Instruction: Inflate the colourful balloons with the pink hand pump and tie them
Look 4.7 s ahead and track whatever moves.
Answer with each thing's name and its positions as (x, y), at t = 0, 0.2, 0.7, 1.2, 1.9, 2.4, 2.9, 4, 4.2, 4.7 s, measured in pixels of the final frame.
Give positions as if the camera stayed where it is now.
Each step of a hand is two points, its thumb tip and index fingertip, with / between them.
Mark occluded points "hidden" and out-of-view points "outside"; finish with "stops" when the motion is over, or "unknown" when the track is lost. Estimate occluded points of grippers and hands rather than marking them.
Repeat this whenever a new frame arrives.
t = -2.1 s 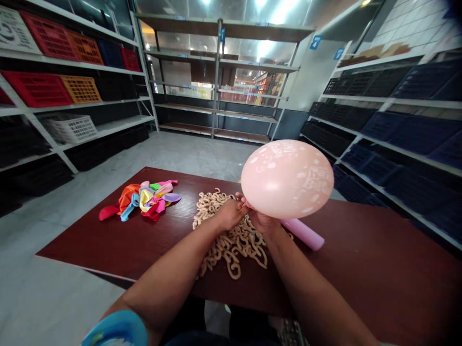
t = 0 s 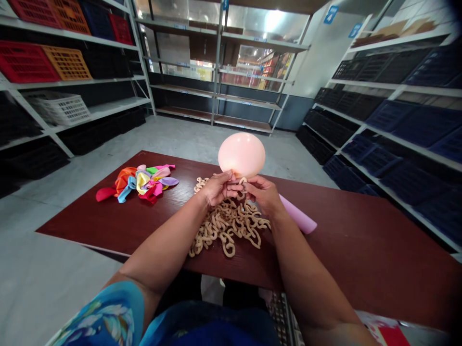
pale pink patterned balloon: (242, 155) (247, 159) (244, 154) (236, 147) (251, 158) (267, 169) (257, 160) (258, 150) (236, 155) (241, 159)
left hand: (233, 172)/(234, 178) (233, 172)/(234, 179) (236, 174)/(238, 180) (240, 176)/(241, 182) (234, 176)/(234, 180) (236, 180)/(236, 188) (226, 172)/(225, 177) (234, 178)/(231, 180) (229, 176)/(229, 181) (228, 176)/(229, 185)
right hand: (246, 184)/(245, 184) (245, 184)/(244, 184) (244, 186)/(239, 182) (245, 187)/(237, 184) (249, 183)/(250, 185) (207, 154)/(204, 137) (221, 187)/(215, 197) unknown

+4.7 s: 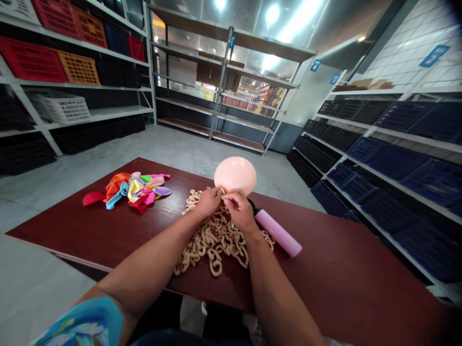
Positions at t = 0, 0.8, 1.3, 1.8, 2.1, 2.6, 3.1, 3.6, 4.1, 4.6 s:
pale pink patterned balloon: (235, 176) (234, 171) (236, 172) (236, 172) (234, 170) (237, 168) (230, 170) (228, 172) (226, 163) (234, 164)
left hand: (222, 191)/(222, 200) (227, 196)/(227, 202) (232, 195)/(230, 203) (225, 191)/(226, 197) (226, 192)/(227, 199) (228, 192)/(229, 199) (238, 200)/(233, 209) (242, 206)/(238, 211) (228, 197)/(230, 202) (222, 197)/(223, 188)
right hand: (228, 201)/(224, 199) (230, 200)/(231, 202) (235, 197)/(236, 199) (232, 196)/(230, 197) (230, 197)/(230, 194) (234, 195)/(234, 196) (245, 192)/(245, 195) (245, 193)/(246, 197) (231, 195)/(229, 196) (234, 190)/(235, 191)

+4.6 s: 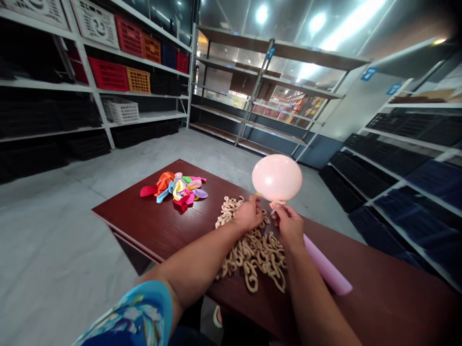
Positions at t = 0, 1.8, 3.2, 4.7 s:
light blue balloon: (165, 192) (257, 198) (228, 192) (216, 195)
pink hand pump: (323, 263) (323, 263) (307, 243) (265, 220)
left hand: (260, 210)/(259, 200) (263, 207)/(264, 202) (245, 195)/(243, 188) (230, 179)/(231, 186)
right hand: (275, 205)/(274, 206) (257, 193)/(258, 187) (301, 250)/(311, 248) (265, 230)/(267, 212)

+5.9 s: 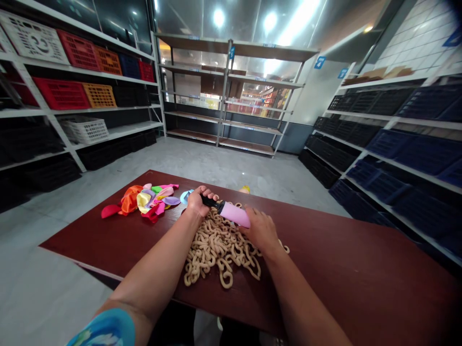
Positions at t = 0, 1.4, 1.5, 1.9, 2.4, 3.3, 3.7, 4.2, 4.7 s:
light blue balloon: (186, 198) (169, 179) (162, 182) (170, 179) (169, 180) (176, 181) (164, 181) (174, 180) (160, 184)
pink hand pump: (233, 213) (233, 213) (238, 214) (238, 216) (233, 214) (233, 214) (244, 216) (233, 214) (244, 216)
left hand: (207, 189)/(202, 192) (200, 184)/(195, 187) (195, 183)/(190, 186) (202, 183)/(202, 177) (199, 184)/(199, 180) (203, 182)/(207, 182) (194, 184)/(191, 186) (205, 188)/(200, 191) (192, 184)/(188, 187)
right hand: (241, 226)/(244, 208) (243, 224)/(248, 218) (249, 224)/(252, 218) (246, 228)/(252, 221) (243, 227)/(247, 219) (243, 225)/(249, 219) (253, 226)/(257, 220) (242, 224)/(248, 218) (254, 227)/(258, 219)

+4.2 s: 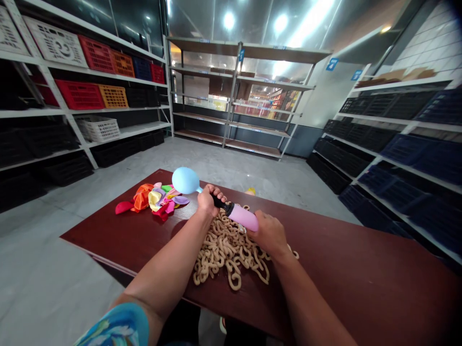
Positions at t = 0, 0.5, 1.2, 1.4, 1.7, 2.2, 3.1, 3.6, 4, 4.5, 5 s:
light blue balloon: (186, 180) (172, 183) (176, 179) (169, 183) (175, 181) (169, 180) (177, 180) (167, 178) (179, 177) (167, 179) (174, 177)
pink hand pump: (242, 216) (254, 218) (244, 216) (255, 219) (249, 219) (249, 217) (240, 216) (252, 220) (242, 217) (256, 219) (243, 217)
left hand: (215, 189)/(210, 191) (202, 185)/(198, 187) (208, 186)/(203, 188) (201, 185)/(197, 187) (209, 186)/(204, 189) (205, 183)/(200, 186) (211, 186)/(207, 189) (204, 184)/(199, 186) (216, 187)/(211, 191) (204, 184)/(199, 187) (213, 186)/(208, 189)
right hand: (251, 227)/(257, 221) (262, 230)/(267, 222) (255, 229)/(259, 222) (264, 231)/(268, 225) (258, 230)/(263, 223) (258, 229)/(262, 223) (250, 227)/(255, 221) (261, 230)/(266, 223) (249, 228)/(253, 220) (263, 231)/(266, 223) (252, 229)/(256, 222)

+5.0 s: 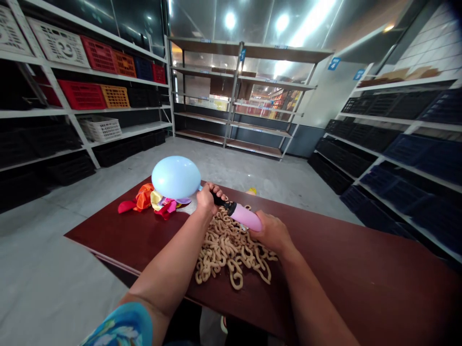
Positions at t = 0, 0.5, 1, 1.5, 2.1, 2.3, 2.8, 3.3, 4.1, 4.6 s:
light blue balloon: (176, 177) (169, 177) (177, 176) (171, 177) (163, 177) (164, 179) (174, 175) (167, 176) (159, 177) (174, 176)
pink hand pump: (244, 216) (254, 219) (243, 216) (251, 220) (254, 219) (257, 220) (243, 217) (253, 219) (260, 220) (246, 216)
left hand: (214, 186)/(210, 188) (209, 184)/(204, 187) (216, 186)/(211, 189) (211, 186)/(207, 188) (204, 182)/(201, 185) (205, 183)/(201, 186) (215, 186)/(211, 188) (210, 185)/(206, 187) (201, 182)/(198, 184) (216, 187)/(212, 189)
right hand: (253, 229)/(257, 221) (261, 231)/(265, 223) (251, 228)/(255, 220) (259, 232)/(262, 224) (262, 230)/(263, 221) (265, 231)/(265, 222) (250, 231)/(250, 217) (260, 231)/(258, 218) (267, 232)/(263, 217) (252, 228)/(251, 211)

